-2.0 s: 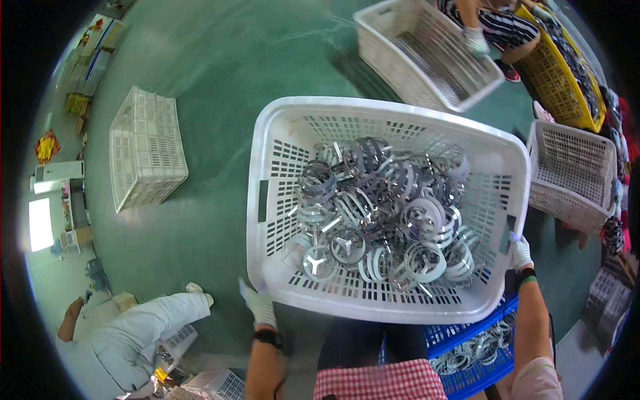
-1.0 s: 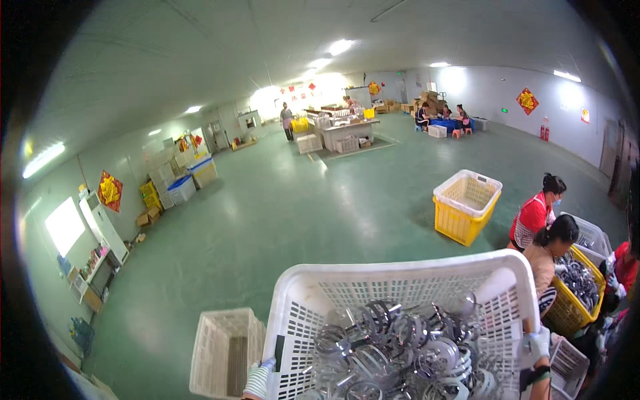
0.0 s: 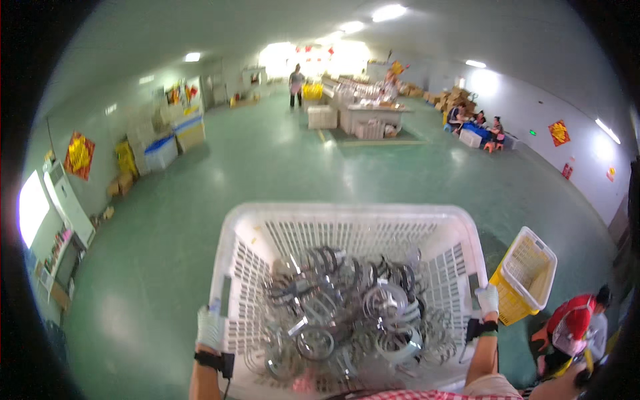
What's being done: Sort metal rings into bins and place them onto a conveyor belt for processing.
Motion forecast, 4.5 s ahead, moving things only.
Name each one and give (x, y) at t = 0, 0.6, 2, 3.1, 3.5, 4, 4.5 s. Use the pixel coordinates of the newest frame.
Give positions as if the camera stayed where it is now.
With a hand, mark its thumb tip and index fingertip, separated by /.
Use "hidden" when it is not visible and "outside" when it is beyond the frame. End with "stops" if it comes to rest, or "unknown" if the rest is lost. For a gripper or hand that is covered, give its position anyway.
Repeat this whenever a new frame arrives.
white plastic basket of metal rings: (345, 305) (354, 287) (371, 280) (338, 190) (326, 159) (307, 141) (295, 128)
left hand: (215, 301)/(220, 311) (216, 288)/(223, 297) (224, 314)/(235, 317) (240, 188)/(242, 199) (251, 155)/(253, 164) (246, 143)/(248, 150) (246, 127)/(246, 134)
right hand: (478, 290)/(484, 290) (494, 274)/(498, 273) (485, 267)/(486, 265) (431, 198)/(436, 198) (399, 166)/(404, 167) (367, 139)/(370, 140) (347, 127)/(351, 128)

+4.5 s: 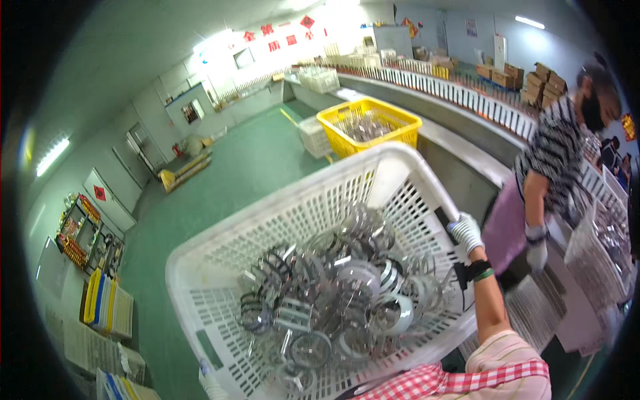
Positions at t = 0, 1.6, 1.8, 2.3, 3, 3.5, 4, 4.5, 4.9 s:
white plastic basket of metal rings: (325, 285) (246, 138) (255, 128) (282, 110) (305, 118) (309, 112) (309, 112) hidden hidden
yellow plastic basket of metal rings: (369, 129) (369, 129) (369, 129) (369, 129) (369, 129) (369, 129) (369, 129) (369, 129) (353, 140)
left hand: (204, 365)/(216, 365) (189, 169)/(187, 171) (202, 147)/(200, 150) (237, 117)/(236, 121) (256, 127)/(254, 132) (289, 110)/(290, 111) (308, 103)/(309, 104) (350, 100)/(353, 102) (370, 127)/(376, 130)
right hand: (450, 224)/(456, 219) (280, 118)/(284, 118) (289, 112)/(293, 113) (314, 95)/(318, 96) (332, 98)/(336, 99) (339, 94)/(341, 95) (333, 107)/(336, 107) (333, 125)/(335, 127) (314, 132)/(315, 136)

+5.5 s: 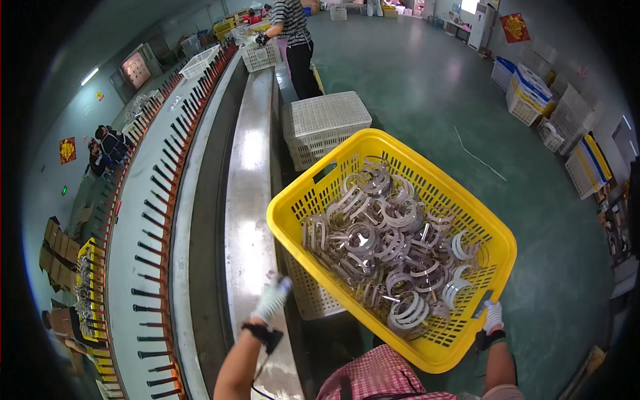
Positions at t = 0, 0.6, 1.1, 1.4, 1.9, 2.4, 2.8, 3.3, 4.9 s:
yellow plastic basket of metal rings: (392, 248) (380, 224) (362, 208) (358, 225) stops
tiered metal ring piece: hidden (345, 174) (345, 174) (345, 174) (345, 140) (269, 195) (235, 221) (200, 240) (175, 269)
left hand: (289, 282)/(281, 276) (269, 273)/(264, 271) (284, 306)/(282, 307) (262, 299)/(259, 303) (230, 276)/(231, 279) (270, 218)/(274, 221) (249, 227)/(253, 231) (233, 236)/(233, 234) (201, 247)/(208, 245)
right hand: (487, 303)/(490, 300) (494, 223)/(495, 226) (456, 164)/(462, 165) (360, 158)/(360, 151) (358, 137)/(362, 137) (286, 167)/(287, 173) (309, 164)/(311, 164) (313, 146)/(317, 143) (229, 248)/(214, 240)

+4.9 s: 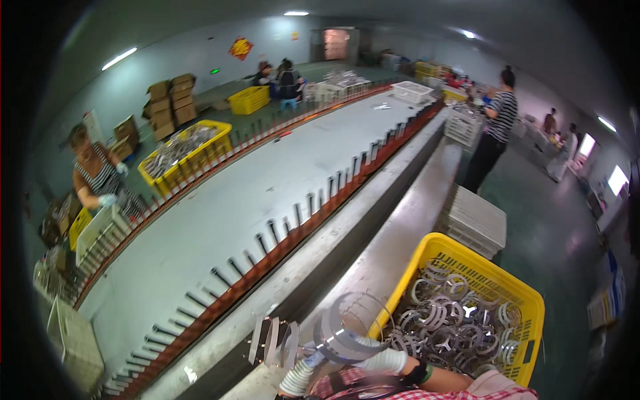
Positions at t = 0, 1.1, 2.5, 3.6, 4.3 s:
tiered metal ring piece: (274, 341) (245, 332) (234, 347) (222, 341) (213, 333)
tiered metal ring piece: (352, 326) (311, 324) (293, 336) (274, 334) (257, 334)
left hand: (323, 350)/(328, 344) (221, 327)/(228, 321) (206, 329)/(213, 327) (203, 327)/(211, 330) (188, 331)/(195, 325)
right hand: (347, 358)/(338, 343) (320, 336)/(323, 333) (302, 350)/(308, 350) (283, 349)/(288, 348) (269, 350)/(273, 350)

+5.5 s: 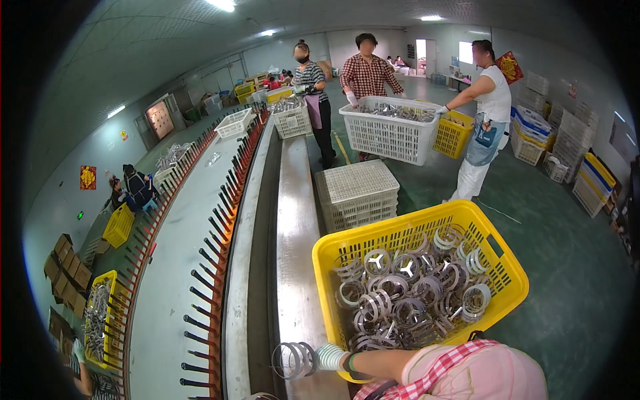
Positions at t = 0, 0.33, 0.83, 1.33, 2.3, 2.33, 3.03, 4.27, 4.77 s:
tiered metal ring piece: (262, 397) outside outside outside outside outside outside outside outside
tiered metal ring piece: (294, 360) (294, 364) (295, 370) (293, 375) (299, 369) (297, 369) (290, 365) hidden (283, 363)
right hand: (316, 362)/(318, 360) (317, 366)/(319, 365) (320, 371)/(320, 370) (318, 376)/(319, 374) (317, 374)/(319, 372) (319, 371)/(321, 370) (308, 367)/(312, 365) unknown

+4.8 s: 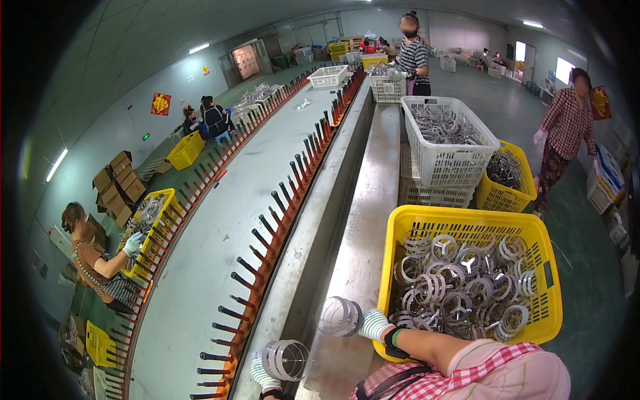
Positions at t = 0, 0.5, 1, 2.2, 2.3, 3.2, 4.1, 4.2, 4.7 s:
tiered metal ring piece: (286, 360) (286, 358) (285, 359) (283, 359) (284, 359) (292, 365) (339, 340) (335, 342) (323, 330)
tiered metal ring piece: (340, 317) (341, 315) (338, 317) (338, 315) (338, 316) (346, 319) (390, 297) stops
left hand: (271, 356)/(271, 358) (271, 354)/(270, 358) (270, 355)/(270, 357) (268, 354)/(270, 352) (267, 354)/(269, 351) (280, 360)/(277, 358) (325, 351)/(315, 350) (320, 350)/(310, 352) (330, 356)/(327, 354)
right hand: (358, 324)/(361, 323) (358, 324)/(361, 323) (357, 324)/(361, 324) (358, 325)/(360, 323) (357, 325)/(358, 322) (367, 328)/(369, 327) (402, 311)/(406, 308) stops

